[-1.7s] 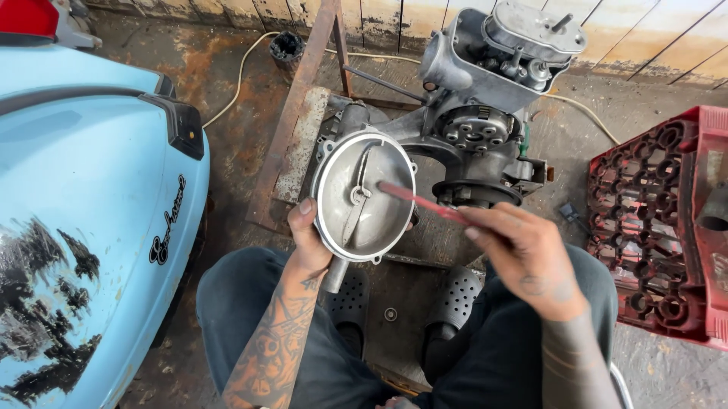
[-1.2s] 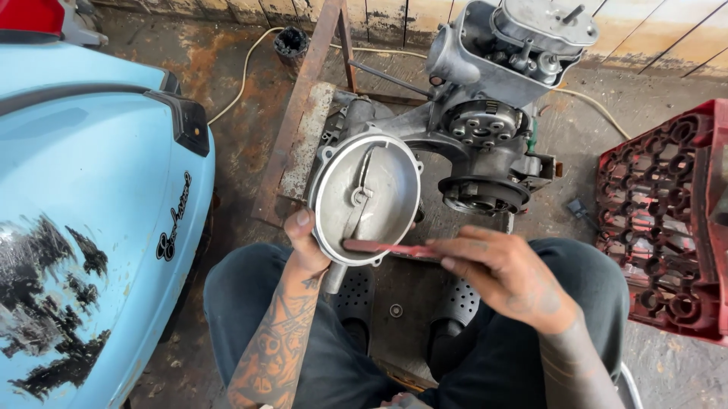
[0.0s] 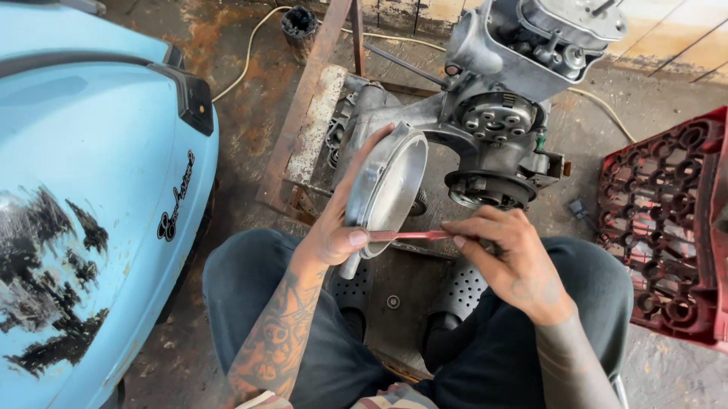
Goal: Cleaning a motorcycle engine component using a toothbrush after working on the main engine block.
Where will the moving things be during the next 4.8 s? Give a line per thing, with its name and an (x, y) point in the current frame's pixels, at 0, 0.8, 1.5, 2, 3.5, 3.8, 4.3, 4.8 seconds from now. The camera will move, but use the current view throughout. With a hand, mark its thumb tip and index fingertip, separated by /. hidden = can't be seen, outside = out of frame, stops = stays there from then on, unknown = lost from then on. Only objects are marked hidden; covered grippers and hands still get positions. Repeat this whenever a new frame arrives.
round silver metal engine cover: (388, 191) (389, 193) (379, 185) (372, 191) (402, 199) (404, 208) (403, 202) (392, 199)
red toothbrush: (423, 235) (460, 191) (457, 208) (459, 195) (464, 179) (467, 187) (455, 234) (467, 214)
left hand: (372, 245)/(386, 127) (393, 222)/(390, 133) (385, 241)/(367, 126) (354, 224)/(363, 125) (350, 175)/(398, 171) (340, 186)/(393, 183) (399, 264)/(390, 133) (362, 246)/(386, 143)
right hand: (459, 243)/(442, 230) (483, 207)/(472, 186) (471, 220)/(456, 207) (479, 213)/(468, 200) (487, 203)/(486, 190) (494, 210)/(497, 198) (477, 247)/(471, 238) (492, 224)/(486, 214)

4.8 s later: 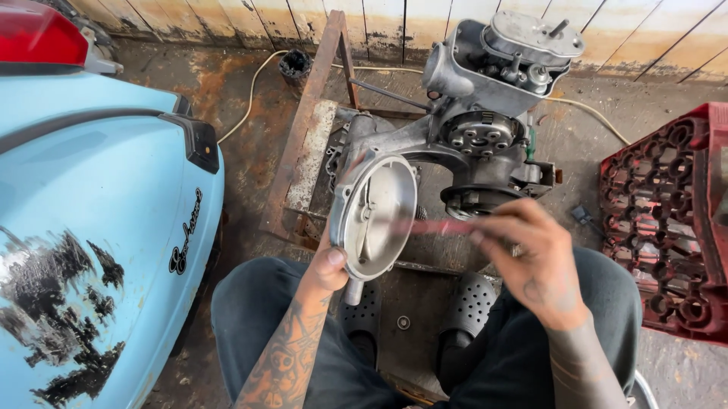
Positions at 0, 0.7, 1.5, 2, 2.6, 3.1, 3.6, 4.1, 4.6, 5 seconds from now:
round silver metal engine cover: (374, 217) (375, 213) (374, 209) (395, 222) (385, 217) (375, 212) (374, 212) (381, 209) (374, 203) (374, 213)
red toothbrush: (449, 227) (437, 220) (423, 239) (431, 236) (439, 218) (442, 222) (429, 228) (429, 228) (438, 239) (455, 219)
left hand: (348, 263)/(365, 166) (319, 224)/(368, 197) (306, 218)/(352, 188) (351, 204)/(394, 209) (329, 198)/(377, 193) (308, 208)/(364, 188) (319, 217)/(367, 189) (337, 231)/(374, 207) (324, 229)/(366, 195) (364, 255)/(369, 159)
right hand: (474, 235)/(467, 226) (473, 230)/(469, 219) (456, 256)/(451, 240) (452, 242)/(451, 233) (465, 234)/(464, 224) (469, 238)/(469, 230) (454, 244)/(445, 236) (466, 250)/(457, 233) (475, 258)/(466, 245) (490, 238)/(484, 223)

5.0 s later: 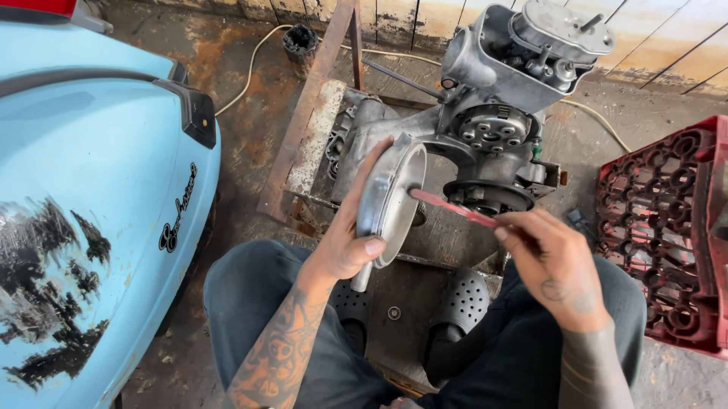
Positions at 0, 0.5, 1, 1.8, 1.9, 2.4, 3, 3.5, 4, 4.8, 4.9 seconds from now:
round silver metal engine cover: (392, 202) (398, 199) (393, 199) (394, 200) (396, 199) (389, 200) (395, 209) (427, 209) (436, 215) (406, 206) (406, 208)
red toothbrush: (469, 214) (450, 253) (468, 224) (443, 269) (455, 246) (462, 208) (463, 222) (485, 252) (499, 223) (497, 219) (480, 225)
left hand: (382, 246)/(389, 144) (396, 258)/(405, 150) (389, 256)/(402, 150) (393, 253)/(403, 153) (395, 253)/(405, 152) (347, 185)/(384, 166) (363, 226)/(385, 170) (428, 257)/(431, 166) (427, 252)/(445, 168) (383, 223)/(410, 164) (380, 226)/(400, 168)
right hand: (504, 236)/(499, 220) (473, 267)/(462, 255) (501, 242)/(492, 227) (473, 281)/(460, 277) (480, 256)/(469, 249) (487, 228)/(482, 220) (495, 236)/(476, 230) (505, 276)/(502, 291) (522, 237)/(507, 260) (523, 245)/(512, 237) (497, 246)/(494, 232)

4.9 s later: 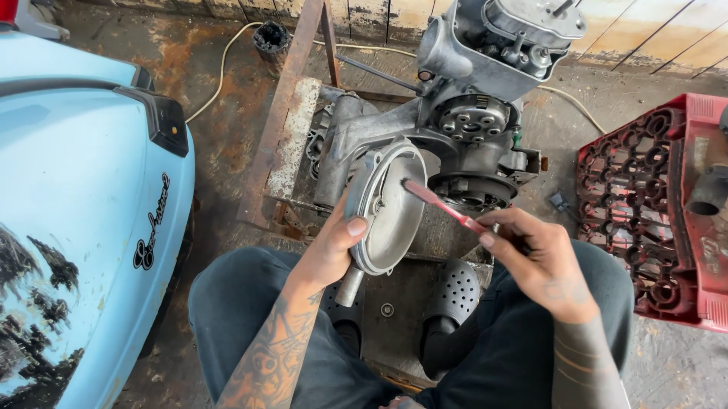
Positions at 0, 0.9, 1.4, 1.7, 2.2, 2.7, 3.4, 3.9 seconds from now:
round silver metal engine cover: (387, 208) (378, 214) (356, 209) (379, 214) (374, 209) (378, 211) (380, 201) (390, 197)
red toothbrush: (462, 219) (524, 174) (471, 212) (452, 210) (446, 216) (440, 232) (449, 218) (451, 250)
left hand: (360, 228)/(378, 167) (319, 204)/(362, 197) (333, 231)/(290, 205) (324, 210)/(368, 184) (336, 218)/(374, 191) (352, 226)/(376, 188) (351, 205)/(380, 185) (397, 233)/(382, 146)
right hand: (480, 240)/(476, 225) (547, 186)/(557, 187) (494, 232)/(498, 213) (473, 225)/(467, 218) (467, 233)/(462, 222) (471, 247)/(461, 245) (471, 238)/(466, 228) (461, 282)/(451, 267)

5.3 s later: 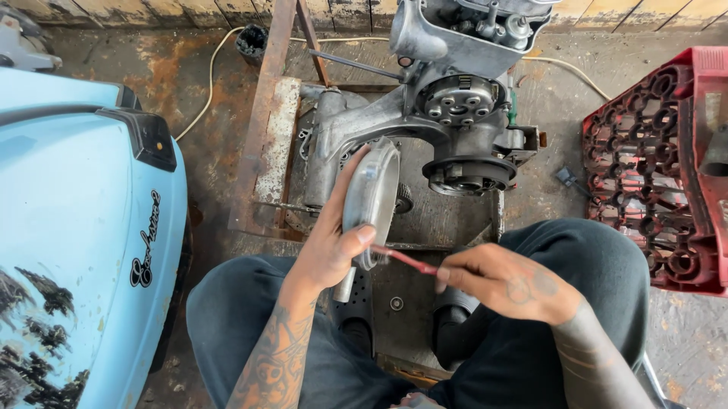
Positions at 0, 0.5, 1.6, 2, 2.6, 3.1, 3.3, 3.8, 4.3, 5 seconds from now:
round silver metal engine cover: (372, 202) (373, 203) (363, 204) (364, 204) (370, 205) (375, 205) (375, 208) (338, 205) (357, 206) (369, 210)
red toothbrush: (419, 266) (436, 220) (416, 236) (414, 260) (419, 243) (415, 242) (403, 268) (413, 259) (414, 257) (464, 189)
left hand: (374, 233)/(361, 148) (369, 230)/(368, 147) (311, 244)/(347, 188) (303, 233)/(350, 194) (312, 232)/(357, 195) (307, 220)/(354, 217) (313, 236)/(356, 199) (336, 275)/(338, 148) (368, 270)/(353, 150) (327, 227)/(363, 175)
right hand: (443, 272)/(456, 294) (456, 238)/(448, 222) (445, 255)/(435, 231) (444, 277)/(434, 261) (450, 262)/(440, 242) (445, 262)/(437, 240) (440, 283)/(430, 275) (441, 275)/(430, 260) (435, 275)/(427, 262) (482, 198)/(488, 185)

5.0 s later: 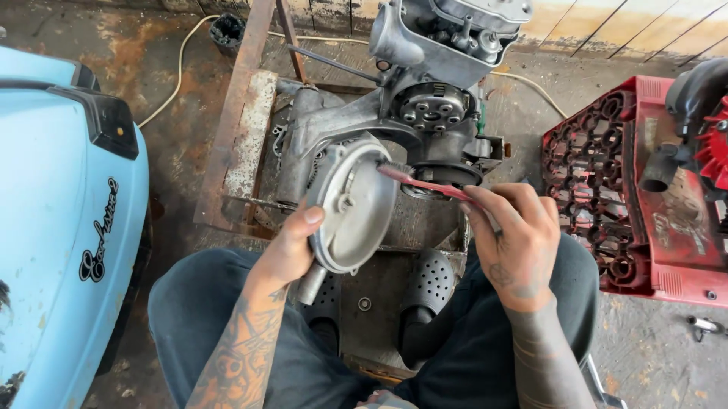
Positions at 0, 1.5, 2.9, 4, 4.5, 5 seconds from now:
round silver metal engine cover: (353, 206) (389, 240) (372, 216) (324, 184) (327, 186) (327, 194)
red toothbrush: (444, 190) (436, 220) (428, 231) (429, 227) (414, 239) (448, 218)
left hand: (311, 219)/(347, 171) (363, 198)/(395, 220) (360, 204)/(374, 163) (250, 178)/(318, 146) (253, 178)/(330, 145) (254, 171)/(329, 141)
right hand: (461, 199)/(466, 187) (452, 225)/(454, 211) (450, 236)/(443, 227) (453, 235)/(446, 220) (438, 247)/(433, 231) (465, 231)/(462, 216)

